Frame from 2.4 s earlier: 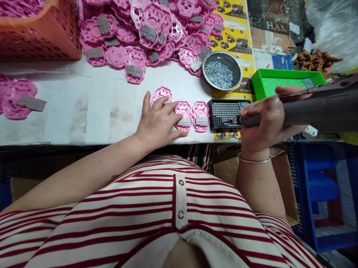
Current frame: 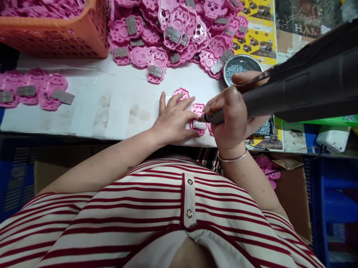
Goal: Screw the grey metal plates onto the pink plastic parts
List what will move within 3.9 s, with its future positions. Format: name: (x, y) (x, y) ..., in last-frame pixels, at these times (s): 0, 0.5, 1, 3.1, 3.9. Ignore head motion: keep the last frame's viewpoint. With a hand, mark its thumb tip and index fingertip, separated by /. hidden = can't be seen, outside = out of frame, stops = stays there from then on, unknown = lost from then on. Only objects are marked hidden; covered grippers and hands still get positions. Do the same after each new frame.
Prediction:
dark grey electric screwdriver: (284, 81) (282, 78) hidden (337, 151) (330, 155)
pink plastic part with metal plate: (199, 120) (199, 120) (199, 120) (172, 3) hidden
left hand: (199, 131)/(199, 120) (198, 130)/(198, 120) (199, 132)/(197, 120) (183, 26)/outside (179, 110)/(182, 106)

